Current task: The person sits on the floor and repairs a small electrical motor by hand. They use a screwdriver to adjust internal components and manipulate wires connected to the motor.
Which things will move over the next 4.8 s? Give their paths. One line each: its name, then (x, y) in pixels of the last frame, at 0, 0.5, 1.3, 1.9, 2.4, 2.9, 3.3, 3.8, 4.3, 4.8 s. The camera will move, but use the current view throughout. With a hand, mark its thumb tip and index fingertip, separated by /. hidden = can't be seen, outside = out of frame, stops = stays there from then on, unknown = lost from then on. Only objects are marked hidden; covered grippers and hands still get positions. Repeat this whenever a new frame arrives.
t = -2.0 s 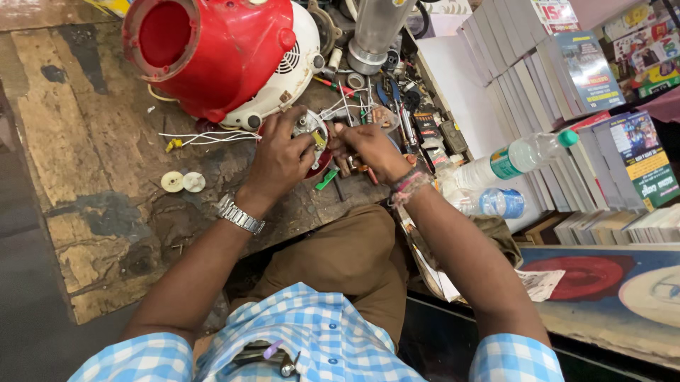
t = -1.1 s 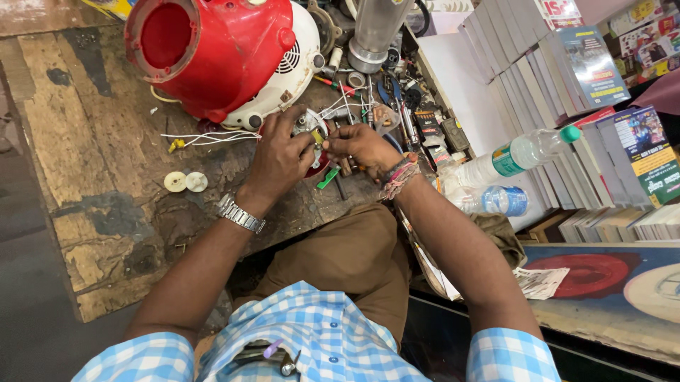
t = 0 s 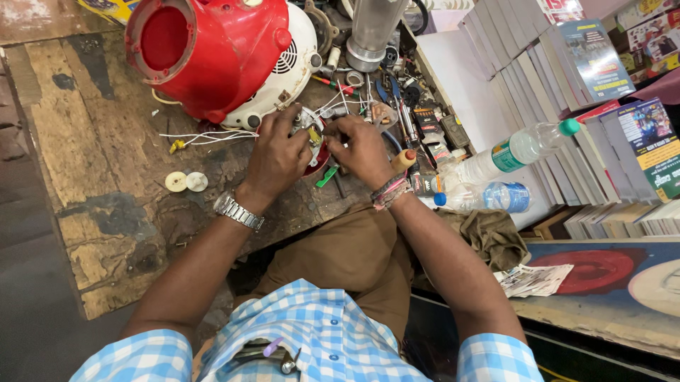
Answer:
right hand: (331, 141)/(330, 132) (332, 142)/(333, 133) (331, 150)/(324, 139) (328, 152)/(325, 143) (322, 155)/(318, 146) (324, 148)/(322, 133) (324, 136)/(322, 127) (328, 141)/(330, 131) stops

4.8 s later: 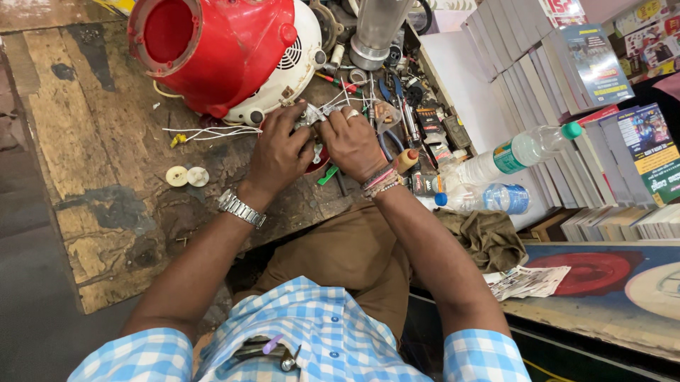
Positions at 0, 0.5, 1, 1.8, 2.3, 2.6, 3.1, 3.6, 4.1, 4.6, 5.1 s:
right hand: (328, 135)/(329, 129) (328, 129)/(333, 125) (324, 138)/(329, 133) (328, 149)/(320, 130) (328, 144)/(320, 130) (327, 144)/(320, 131) (325, 146)/(321, 130) (323, 149)/(318, 131) (329, 146)/(322, 131) (326, 139)/(329, 135) (322, 144)/(319, 136)

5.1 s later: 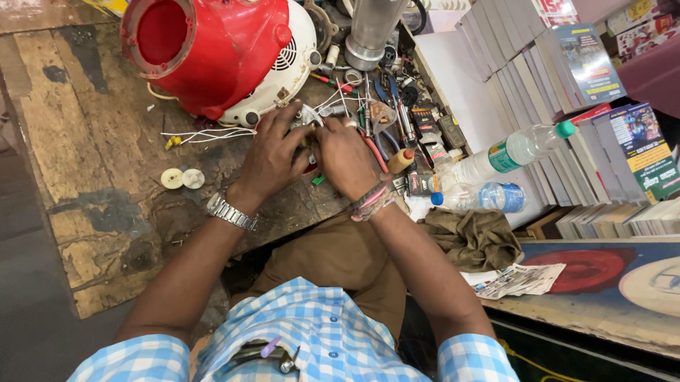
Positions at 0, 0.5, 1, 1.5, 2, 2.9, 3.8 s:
right hand: (318, 145)/(315, 137) (319, 131)/(325, 128) (328, 137)/(330, 132) (329, 141)/(323, 136) (326, 146)/(322, 141) (315, 147)/(310, 136) (332, 126)/(340, 123)

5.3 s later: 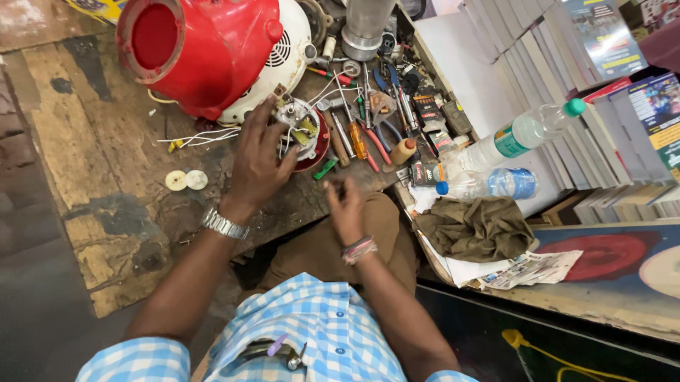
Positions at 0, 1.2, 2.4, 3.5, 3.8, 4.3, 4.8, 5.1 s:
green-handled blade cutter: (325, 169) (325, 169) (325, 169) (317, 183) (317, 183) (317, 183) (338, 187) (340, 185)
left hand: (294, 149)/(285, 128) (253, 99)/(263, 93) (272, 144)/(267, 142) (295, 176)/(293, 165) (297, 172)/(295, 165) (296, 170)/(295, 164) (299, 158)/(302, 156) (308, 154)/(307, 147)
right hand: (325, 182)/(329, 180) (300, 185)/(314, 162) (342, 183)/(340, 163) (298, 200)/(304, 192) (310, 189)/(312, 173) (319, 187)/(323, 181) (335, 166)/(325, 157) (334, 157)/(330, 155)

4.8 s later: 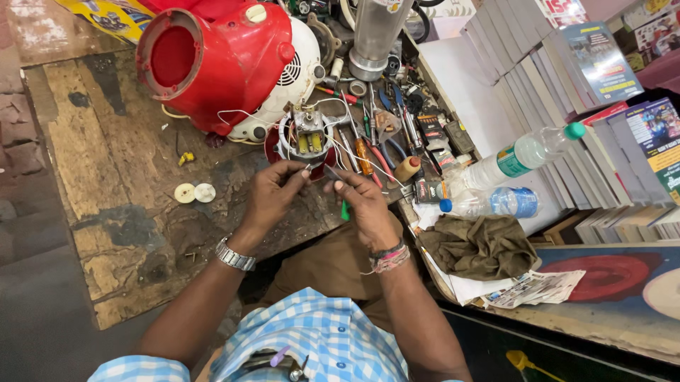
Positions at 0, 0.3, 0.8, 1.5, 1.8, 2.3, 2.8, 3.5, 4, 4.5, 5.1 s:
green-handled blade cutter: (344, 204) (347, 200) (345, 198) (341, 196) (338, 195) (370, 178) (338, 193) hidden hidden hidden hidden
left hand: (305, 174)/(308, 171) (314, 170)/(313, 163) (318, 167)/(318, 161) (314, 170)/(316, 167) (313, 171)/(315, 169) (306, 170)/(307, 166) (314, 172)/(316, 166) (309, 162)/(316, 155) (312, 159)/(317, 153) (313, 159)/(317, 152) (312, 156)/(321, 146)
right hand: (340, 182)/(330, 173) (339, 173)/(334, 171) (326, 179)/(328, 169) (334, 171)/(327, 162) (329, 171)/(321, 163) (368, 149)/(362, 140) (332, 168)/(324, 161) (329, 167)/(337, 158) (318, 169)/(337, 152) (318, 168)/(337, 151) (311, 165)/(339, 150)

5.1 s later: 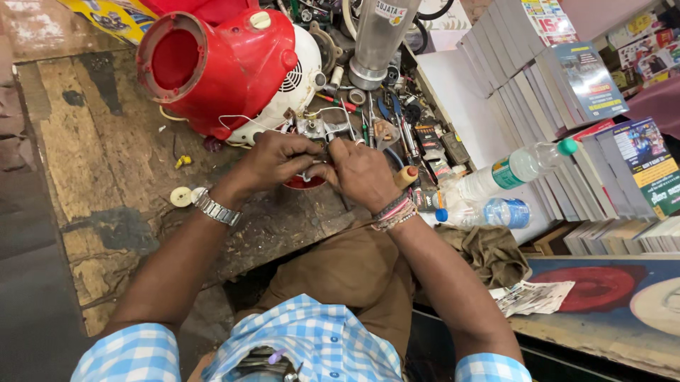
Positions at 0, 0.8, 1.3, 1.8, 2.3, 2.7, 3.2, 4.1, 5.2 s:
green-handled blade cutter: hidden hidden hidden (340, 194) (344, 190) (345, 195) (343, 194) (362, 179) (343, 187)
left hand: (310, 162)/(320, 153) (314, 173)/(315, 167) (300, 158)/(303, 160) (307, 161)/(310, 165) (314, 156)/(315, 161) (313, 155)/(316, 156) (316, 162)/(317, 157) (305, 159)/(309, 158) (301, 151)/(304, 154)
right hand: (310, 172)/(338, 157) (324, 158)/(322, 182) (335, 163)/(325, 153) (322, 165)/(314, 155) (337, 152)/(328, 148) (335, 161)/(325, 151) (340, 155)/(333, 152) (363, 145)/(355, 140) (330, 148)/(321, 143)

